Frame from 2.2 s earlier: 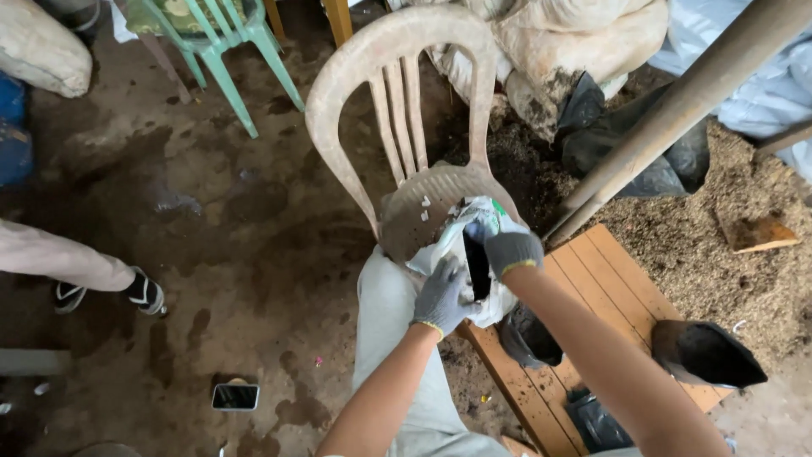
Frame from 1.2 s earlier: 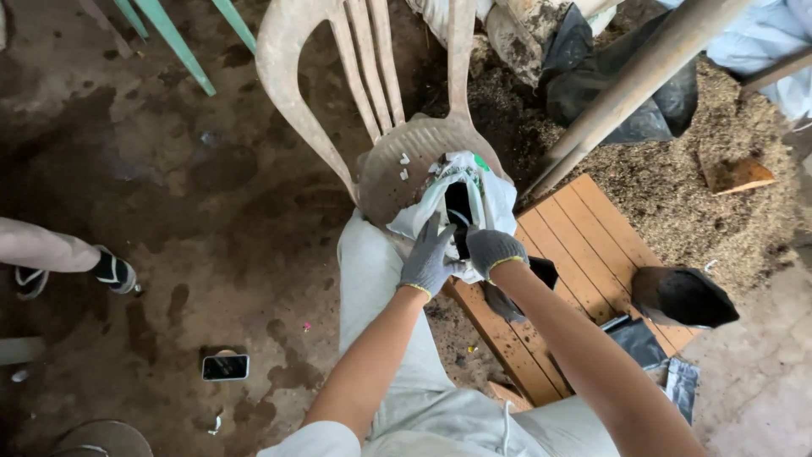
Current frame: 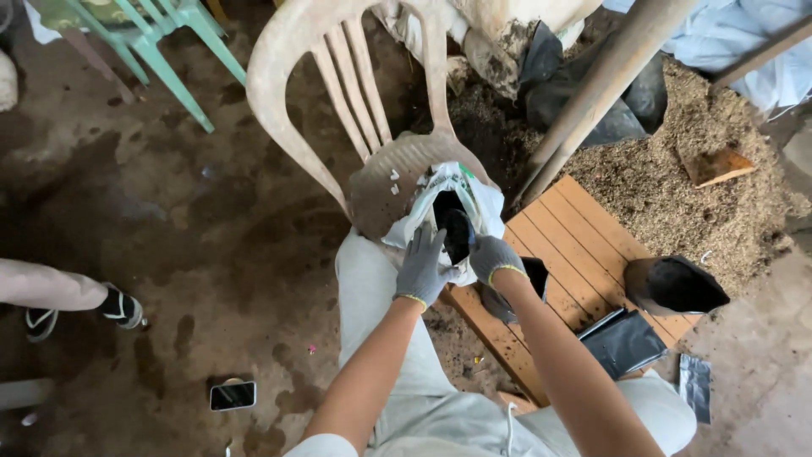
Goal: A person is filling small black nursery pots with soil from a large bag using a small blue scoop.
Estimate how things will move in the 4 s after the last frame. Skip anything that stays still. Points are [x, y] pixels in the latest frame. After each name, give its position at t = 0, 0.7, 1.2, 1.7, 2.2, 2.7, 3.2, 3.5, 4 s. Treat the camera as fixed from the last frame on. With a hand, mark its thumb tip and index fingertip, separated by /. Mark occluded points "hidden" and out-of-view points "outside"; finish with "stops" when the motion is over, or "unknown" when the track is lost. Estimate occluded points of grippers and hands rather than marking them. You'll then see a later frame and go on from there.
small blue scoop: [466, 231] [474, 218] [475, 226] [474, 228] [474, 230] [518, 250] [534, 290] [540, 289] [536, 301]
left hand: [458, 268]/[444, 227] [463, 258]/[440, 221] [463, 258]/[443, 221] [463, 262]/[447, 226] [460, 263]/[453, 232] [460, 251]/[456, 230] [495, 263]/[484, 242] [501, 273]/[489, 243] [493, 274]/[493, 265]
right hand: [469, 244]/[472, 247] [478, 229]/[482, 221] [476, 242]/[481, 230] [473, 246]/[478, 233] [475, 249]/[480, 237] [520, 268]/[525, 260] [541, 319]/[545, 294] [548, 315]/[551, 292] [544, 314]/[545, 307]

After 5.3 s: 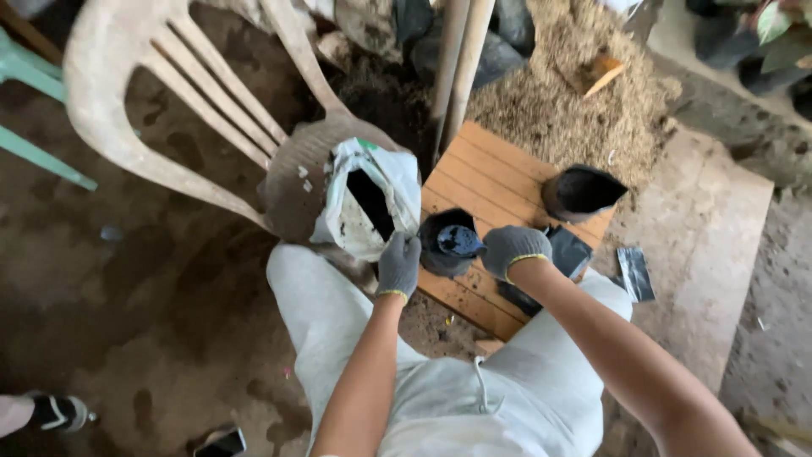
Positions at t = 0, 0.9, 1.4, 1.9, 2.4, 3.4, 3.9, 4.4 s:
left hand: [417, 240]/[414, 250] [414, 239]/[414, 248] [417, 240]/[413, 245] [418, 240]/[414, 244] [418, 238]/[415, 244] [402, 228]/[397, 227] stops
right hand: [483, 254]/[492, 259] [500, 275]/[498, 263] [518, 242]/[516, 245] [521, 225]/[518, 241] [532, 228]/[531, 242] [521, 230]/[521, 242] [522, 226]/[521, 240] [522, 226]/[524, 235]

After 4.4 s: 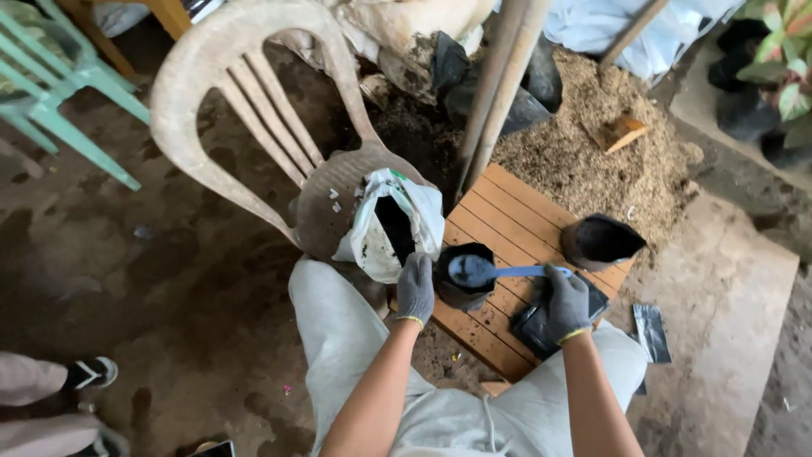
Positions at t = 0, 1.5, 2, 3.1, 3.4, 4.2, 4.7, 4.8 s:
small blue scoop: [495, 272] [403, 232] [405, 245] [400, 228] [392, 218] stops
left hand: [426, 255]/[424, 251] [390, 257]/[384, 266] stops
right hand: [541, 264]/[542, 272] [412, 229]/[421, 228] [430, 239]/[431, 238] [402, 230]/[416, 226] [375, 208]/[392, 205] unknown

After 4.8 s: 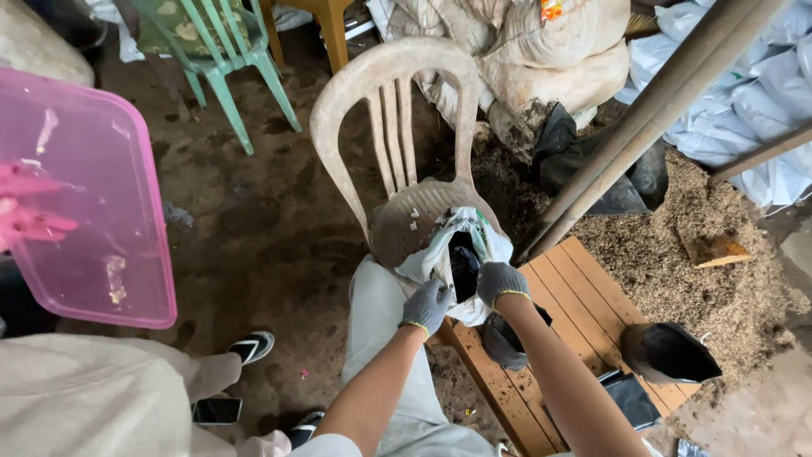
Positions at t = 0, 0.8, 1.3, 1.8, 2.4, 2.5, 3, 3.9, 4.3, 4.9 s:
small blue scoop: [469, 259] [477, 269] [468, 281] [482, 271] [484, 275] [471, 284] [496, 290] [550, 338] [536, 340] [537, 340]
left hand: [451, 291]/[444, 292] [452, 289]/[444, 276] [455, 290]/[446, 275] [454, 286]/[447, 270] [458, 287]/[454, 271] [459, 291]/[455, 274] [458, 281]/[453, 271] [501, 309]/[496, 291] [503, 313]/[496, 295] [506, 324]/[501, 301]
right hand: [472, 257]/[477, 255] [480, 284]/[483, 284] [478, 304]/[479, 304] [485, 293]/[487, 293] [484, 293]/[484, 292] [479, 296]/[478, 297] [504, 303]/[504, 302] [556, 379]/[557, 356] [549, 352]/[549, 345] [546, 369]/[542, 360]

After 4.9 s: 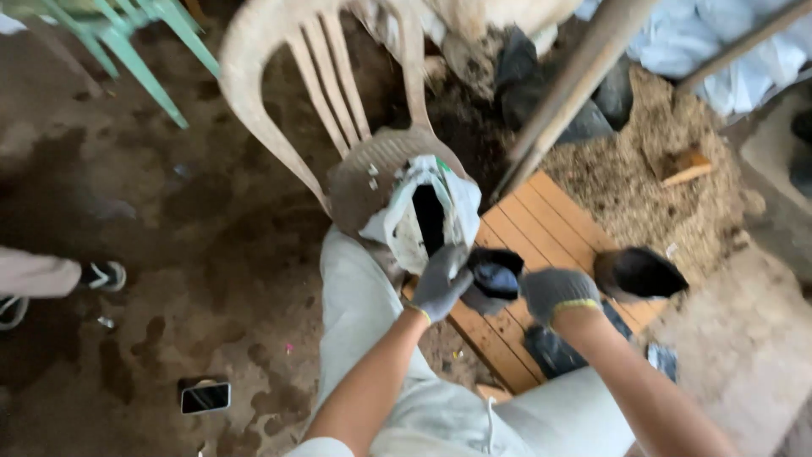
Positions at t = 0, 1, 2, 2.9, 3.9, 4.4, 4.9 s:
small blue scoop: [506, 284] [498, 300] [483, 248] [439, 245] [434, 213] [436, 203] [439, 218]
left hand: [472, 273]/[466, 251] [468, 265]/[468, 247] [432, 264]/[431, 254] [427, 261]/[427, 249] [430, 260]/[418, 232] [425, 262]/[419, 238] [427, 258]/[405, 235]
right hand: [517, 312]/[513, 302] [510, 314]/[509, 313] [489, 271]/[494, 267] [465, 247]/[464, 241] [436, 236]/[439, 221] [437, 229]/[445, 234] [452, 241]/[454, 240]

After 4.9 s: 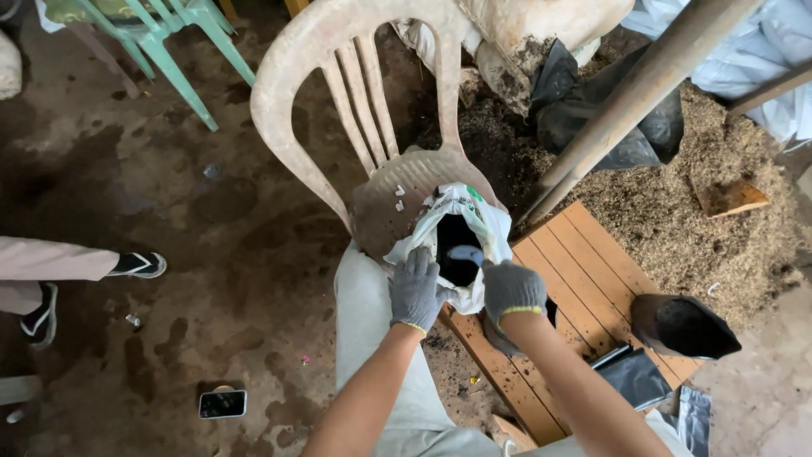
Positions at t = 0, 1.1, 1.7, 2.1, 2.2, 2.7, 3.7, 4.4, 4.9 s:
small blue scoop: [472, 256] [464, 262] [470, 227] [463, 250] [465, 256] [459, 269] [530, 301] [551, 326] [544, 339]
left hand: [455, 293]/[434, 267] [451, 290]/[434, 268] [450, 289]/[436, 268] [454, 291]/[439, 267] [454, 290]/[439, 267] [456, 292]/[438, 267] [490, 291]/[473, 262] [481, 296]/[485, 280] [489, 301]/[492, 285]
right hand: [486, 284]/[486, 280] [477, 283]/[481, 280] [473, 248]/[478, 249] [486, 259]/[496, 246] [492, 262]/[497, 246] [464, 285]/[469, 289] [543, 317]/[542, 308] [563, 363]/[563, 340] [554, 360]/[560, 351]

